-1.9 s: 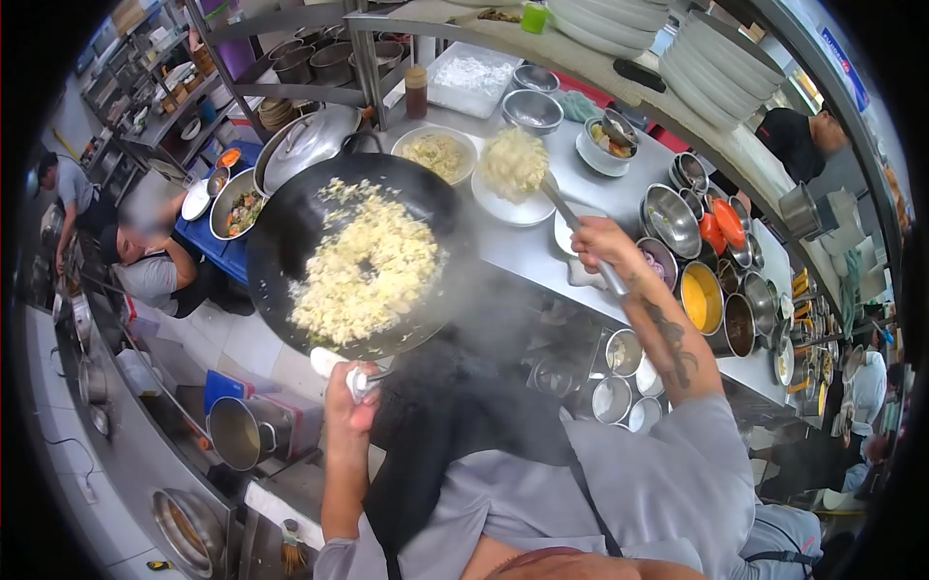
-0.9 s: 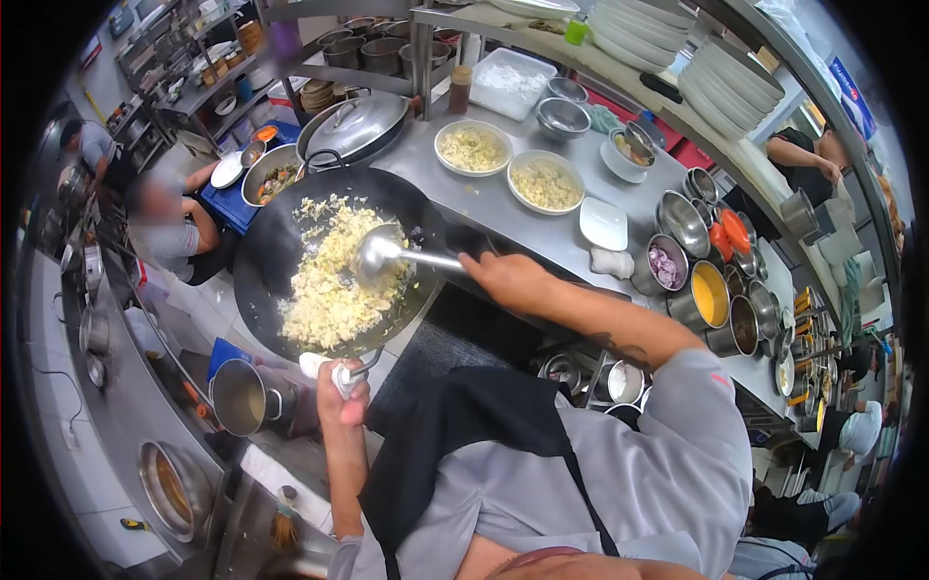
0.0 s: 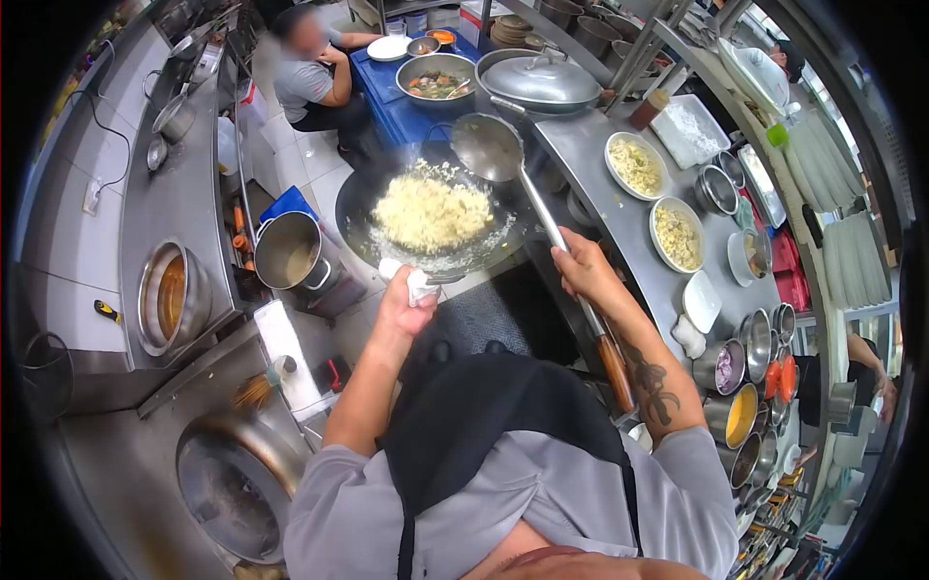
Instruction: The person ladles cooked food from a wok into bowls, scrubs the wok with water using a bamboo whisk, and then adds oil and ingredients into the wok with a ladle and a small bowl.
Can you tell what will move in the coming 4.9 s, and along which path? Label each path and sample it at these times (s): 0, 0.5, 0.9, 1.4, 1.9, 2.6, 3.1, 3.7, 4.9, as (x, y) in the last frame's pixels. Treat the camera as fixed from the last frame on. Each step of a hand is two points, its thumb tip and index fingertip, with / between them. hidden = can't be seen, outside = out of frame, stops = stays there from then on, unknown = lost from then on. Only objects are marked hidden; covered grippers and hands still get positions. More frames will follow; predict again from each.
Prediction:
large black wok: (433, 215) (467, 212) (515, 206) (584, 206) (609, 215) (581, 203) (581, 201) (548, 183) (671, 140)
long metal ladle with wooden handle: (559, 244) (538, 305) (597, 317) (646, 330) (681, 364) (690, 357) (735, 342) (663, 251) (713, 255)
white cloth: (409, 280) (423, 290) (447, 291) (499, 274) (516, 271) (491, 269) (497, 272) (466, 268) (627, 196)
left hand: (416, 264)/(422, 266) (434, 287)/(438, 290) (461, 289)/(465, 294) (512, 276)/(515, 285) (527, 272)/(530, 277) (503, 265)/(509, 270) (506, 266)/(512, 273) (476, 273)/(481, 281) (636, 195)/(638, 197)
right hand: (553, 247)/(549, 228) (525, 286)/(515, 291) (592, 310)/(581, 303) (647, 323)/(636, 316) (688, 356)/(674, 338) (684, 364)/(696, 357) (719, 355)/(739, 342) (658, 284)/(664, 260) (719, 274)/(721, 251)

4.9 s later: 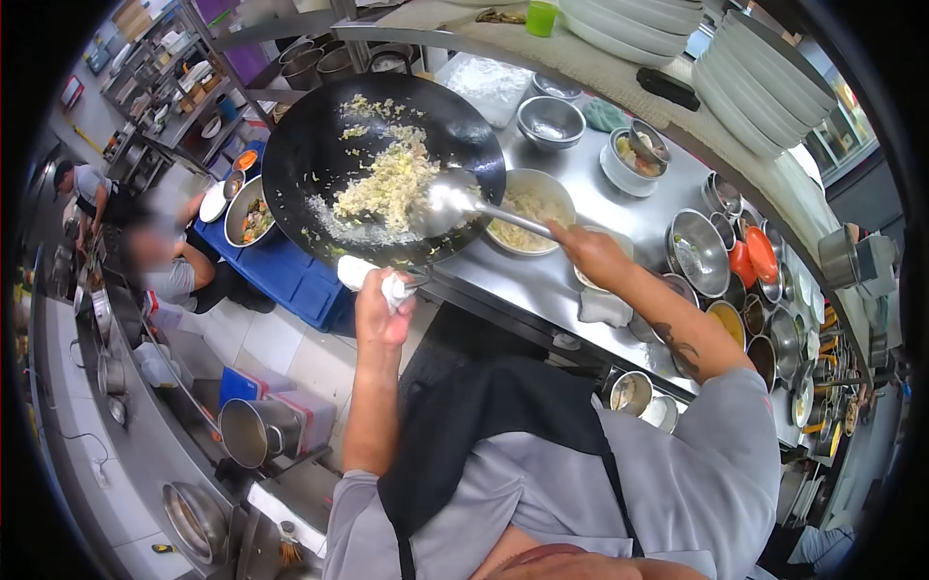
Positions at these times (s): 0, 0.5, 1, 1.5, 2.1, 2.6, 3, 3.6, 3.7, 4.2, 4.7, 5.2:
large black wok: (385, 171) (390, 171) (376, 183) (354, 190) (289, 187) (293, 169) (294, 156) (301, 164) (298, 164) (323, 174) (373, 185) (350, 222)
long metal ladle with wooden handle: (549, 232) (619, 213) (599, 215) (439, 225) (454, 190) (460, 161) (500, 163) (416, 159) (456, 166) (540, 186) (603, 228) (528, 229)
white cloth: (374, 281) (385, 279) (372, 295) (348, 306) (294, 288) (299, 261) (305, 240) (312, 253) (308, 256) (323, 281) (368, 293) (337, 355)
left hand: (385, 269)/(389, 269) (395, 268)/(399, 269) (383, 284)/(387, 284) (355, 297)/(356, 297) (302, 275)/(306, 275) (307, 247)/(312, 246) (314, 226)/(318, 225) (319, 240)/(322, 240) (316, 244)/(320, 243) (333, 265)/(335, 265) (379, 282)/(381, 280) (345, 344)/(349, 344)
right hand: (572, 246)/(555, 221) (640, 236)/(624, 205) (619, 230)/(603, 205) (465, 240)/(451, 218) (470, 205)/(451, 186) (483, 175)/(462, 155) (523, 179)/(500, 152) (439, 163)/(426, 147) (471, 174)/(457, 160) (553, 197)/(535, 173) (624, 247)/(611, 220) (564, 253)/(537, 223)

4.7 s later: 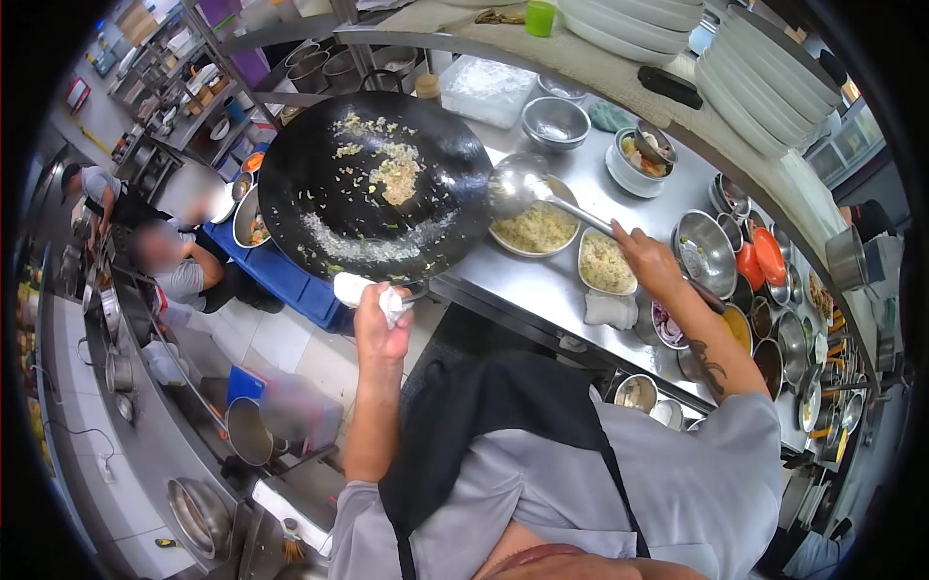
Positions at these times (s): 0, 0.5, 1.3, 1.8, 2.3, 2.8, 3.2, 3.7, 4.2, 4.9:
large black wok: (376, 187) (353, 223) (265, 552) (277, 571) (289, 579) stops
long metal ladle with wooden handle: (607, 229) (530, 231) (226, 497) (217, 525) (248, 556) outside outside outside outside outside
white cloth: (370, 294) (339, 352) outside (305, 567) (308, 566) (338, 568) (384, 556) (383, 554) (392, 557) (382, 549)
left hand: (381, 283)/(383, 281) (347, 344)/(351, 345) outside (293, 570)/(291, 568) (297, 570)/(297, 568) (323, 574)/(331, 571) (370, 563)/(386, 573) (371, 553)/(387, 570) (373, 551)/(387, 572) (293, 576)/outside
right hand: (628, 249)/(614, 222) (566, 255)/(539, 225) (253, 481)/(228, 482) (233, 497)/(233, 497) (236, 527)/(235, 531) outside outside outside outside outside

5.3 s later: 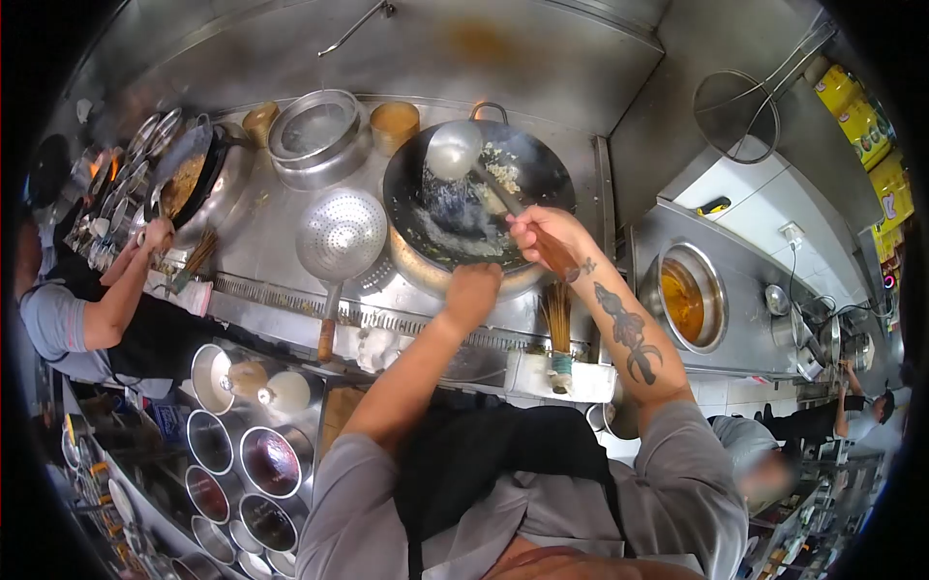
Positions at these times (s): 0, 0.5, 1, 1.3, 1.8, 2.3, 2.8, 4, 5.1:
long metal ladle with wooden handle: (508, 202) (519, 126) (335, 128) (312, 139) (433, 155) (560, 195) (518, 260) (395, 227) (378, 239)
bamboo whisk brush: (559, 333) (559, 333) (559, 333) (559, 333) (559, 333) (559, 333) (559, 333) (584, 345) (477, 202)
left hand: (496, 279)/(492, 279) (494, 279)/(488, 279) (311, 377)/(307, 387) (291, 390)/(288, 397) (372, 220)/(380, 227) (460, 156)/(462, 160) (476, 204)/(480, 215) (334, 247)/(335, 238) (333, 269)/(330, 270)
right hand: (519, 218)/(514, 219) (529, 176)/(528, 160) (340, 151)/(345, 152) (325, 126)/(327, 127) (459, 162)/(434, 166) (574, 267)/(564, 232) (503, 286)/(502, 274) (587, 349)/(580, 352) (498, 220)/(506, 214)

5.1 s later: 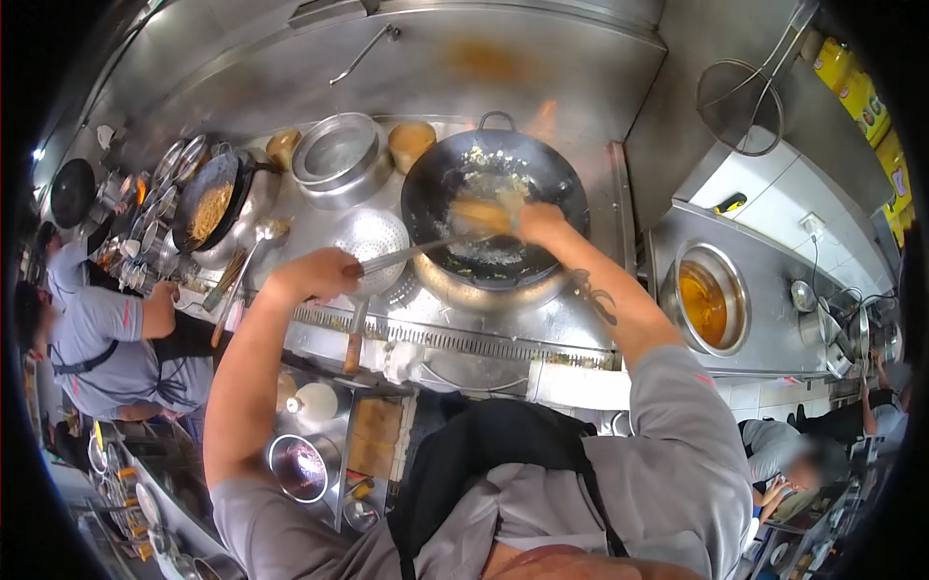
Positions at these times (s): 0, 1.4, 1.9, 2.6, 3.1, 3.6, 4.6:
long metal ladle with wooden handle: (395, 257) (400, 254) (401, 252) (401, 225) (400, 227) (392, 229) (399, 247)
bamboo whisk brush: (491, 216) (493, 232) (499, 229) (507, 215) (522, 223) (482, 236) (505, 213)
left hand: (353, 285)/(351, 287) (359, 272)/(361, 267) (350, 293)/(360, 269) (358, 228)/(359, 231) (357, 225)/(359, 228) (352, 233)/(352, 232) (359, 260)/(354, 256)
right hand: (512, 233)/(521, 226) (517, 242)/(528, 235) (516, 235)/(529, 242) (529, 235)/(535, 230) (541, 231)/(551, 225) (520, 244)/(528, 235) (527, 234)/(534, 230)

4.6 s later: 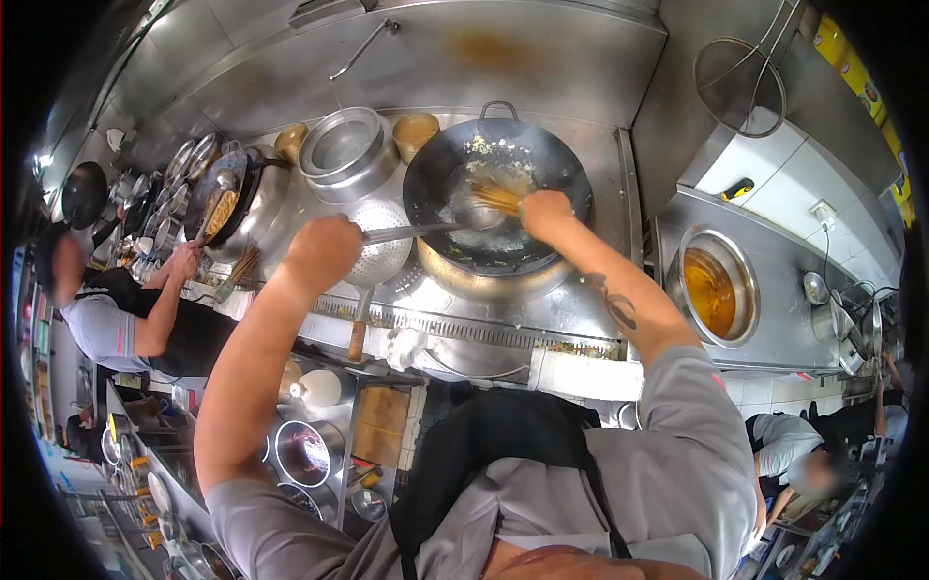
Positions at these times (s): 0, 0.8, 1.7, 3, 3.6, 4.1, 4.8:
long metal ladle with wooden handle: (392, 233) (418, 259) (406, 232) (409, 255) (407, 244) (422, 264) (451, 262)
bamboo whisk brush: (504, 200) (525, 181) (502, 199) (530, 196) (520, 194) (529, 181) (530, 210)
left hand: (353, 247)/(348, 243) (366, 314)/(357, 311) (374, 258)/(367, 256) (365, 308)/(353, 305) (367, 293)/(356, 292) (384, 330)/(377, 331) (451, 320)/(446, 325)
right hand: (525, 221)/(533, 216) (553, 197)/(559, 188) (538, 231)/(540, 211) (557, 212)/(562, 202) (547, 222)/(556, 208) (546, 205)/(555, 201) (554, 226)/(562, 219)

